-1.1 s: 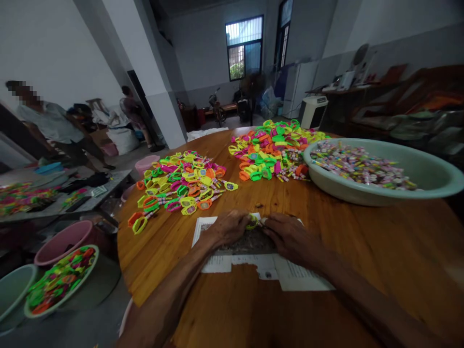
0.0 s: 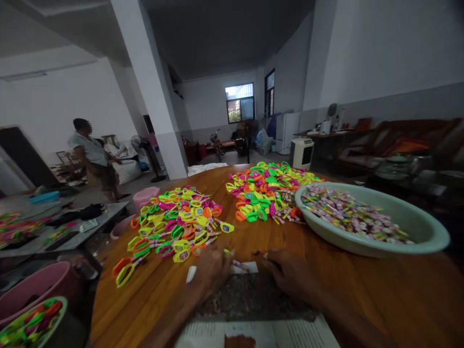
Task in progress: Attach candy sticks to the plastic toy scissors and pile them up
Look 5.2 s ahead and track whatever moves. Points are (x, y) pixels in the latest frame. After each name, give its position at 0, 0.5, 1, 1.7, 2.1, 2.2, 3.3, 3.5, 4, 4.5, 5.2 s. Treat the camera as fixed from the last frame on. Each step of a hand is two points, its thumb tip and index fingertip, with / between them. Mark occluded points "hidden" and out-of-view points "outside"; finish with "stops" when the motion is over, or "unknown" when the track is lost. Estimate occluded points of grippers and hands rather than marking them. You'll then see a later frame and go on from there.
orange plastic toy scissors: (241, 217) (241, 217) (245, 225) (251, 270) (252, 270) (252, 270) (252, 268) (252, 269) (249, 267) (249, 266) (206, 243)
wrapped candy stick: hidden hidden (276, 222) (266, 276) (265, 277) (265, 278) (265, 276) (263, 276) (259, 274) (236, 257) (211, 239)
left hand: (231, 250)/(227, 256) (227, 219)/(230, 211) (243, 225)/(241, 226) (250, 276)/(250, 273) (253, 277)/(252, 276) (253, 277)/(252, 276) (254, 277)/(255, 278) (254, 279)/(256, 278) (257, 267)/(251, 271) (255, 265)/(253, 273) (212, 220)/(206, 216)
right hand: (265, 259)/(268, 269) (275, 227)/(274, 226) (280, 231)/(279, 231) (275, 288)/(275, 290) (275, 287)/(278, 298) (275, 290)/(274, 297) (270, 286)/(267, 291) (273, 290)/(268, 293) (284, 305)/(264, 292) (268, 296)/(259, 287) unknown

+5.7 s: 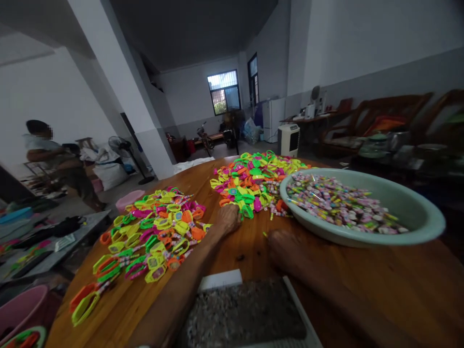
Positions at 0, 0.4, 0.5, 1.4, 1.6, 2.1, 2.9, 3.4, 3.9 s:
green plastic toy scissors: (239, 211) (244, 248) (244, 268) (227, 279) (226, 280) (230, 280) (233, 283) (234, 284) (233, 279)
wrapped candy stick: hidden (266, 283) (270, 288) (240, 292) (238, 292) (241, 293) (242, 293) hidden hidden
left hand: (240, 215)/(240, 215) (240, 245)/(245, 235) (241, 262)/(244, 255) (227, 280)/(219, 286) (227, 283)/(220, 290) (232, 285)/(225, 287) (232, 283)/(230, 289) (237, 284)/(232, 288) (233, 289)/(232, 284)

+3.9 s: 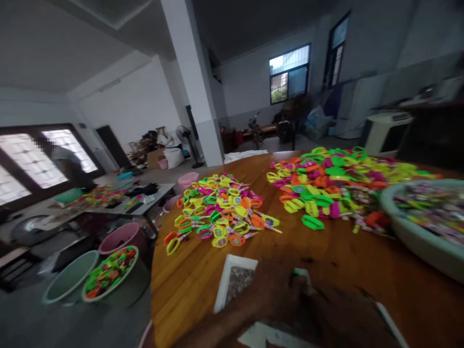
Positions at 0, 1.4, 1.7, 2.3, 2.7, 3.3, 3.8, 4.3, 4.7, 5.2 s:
green plastic toy scissors: (313, 222) hidden (302, 267) (295, 269) (297, 271) (301, 278) (278, 262) hidden hidden hidden
wrapped candy stick: hidden (348, 224) (330, 285) (317, 294) (316, 292) (310, 291) (304, 290) hidden hidden hidden
yellow plastic toy scissors: hidden hidden hidden hidden hidden hidden hidden (295, 204) (294, 205) (311, 251)
wrapped candy stick: hidden hidden hidden hidden hidden hidden hidden hidden (357, 240) (352, 283)
right hand: (320, 304)/(306, 300) (347, 230)/(349, 229) (338, 290)/(338, 301) (323, 305)/(318, 309) (329, 314)/(318, 311) (333, 324)/(312, 303) (333, 274)/(333, 280) (363, 239)/(361, 235) (369, 258)/(360, 253) (365, 296)/(364, 308)

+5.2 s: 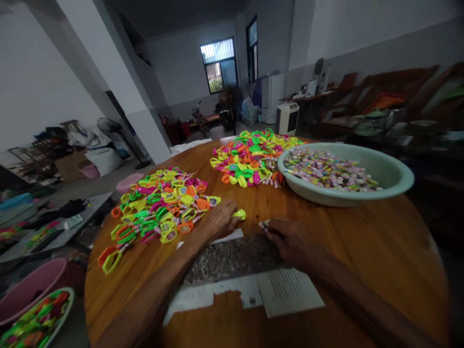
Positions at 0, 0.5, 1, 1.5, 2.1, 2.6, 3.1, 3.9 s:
yellow plastic toy scissors: (239, 215) (246, 240) (246, 238) (245, 231) (188, 202) hidden hidden hidden
wrapped candy stick: (263, 226) (259, 243) (257, 239) (230, 225) (204, 212) hidden hidden hidden
yellow plastic toy scissors: hidden hidden hidden (241, 181) (241, 181) (240, 193) (239, 208) (231, 227)
pink plastic toy scissors: hidden hidden hidden hidden (254, 175) (254, 175) (262, 185) (256, 199)
left hand: (237, 217)/(237, 214) (244, 245)/(246, 248) (243, 246)/(247, 246) (249, 232)/(249, 234) (195, 205)/(193, 202) (220, 203)/(220, 191) (242, 215)/(238, 213) (231, 236)/(235, 222)
right hand: (269, 231)/(270, 239) (265, 252)/(262, 257) (264, 249)/(262, 254) (274, 258)/(256, 249) (250, 192)/(252, 196) (249, 202)/(248, 199) (270, 190)/(270, 186) (274, 208)/(271, 208)

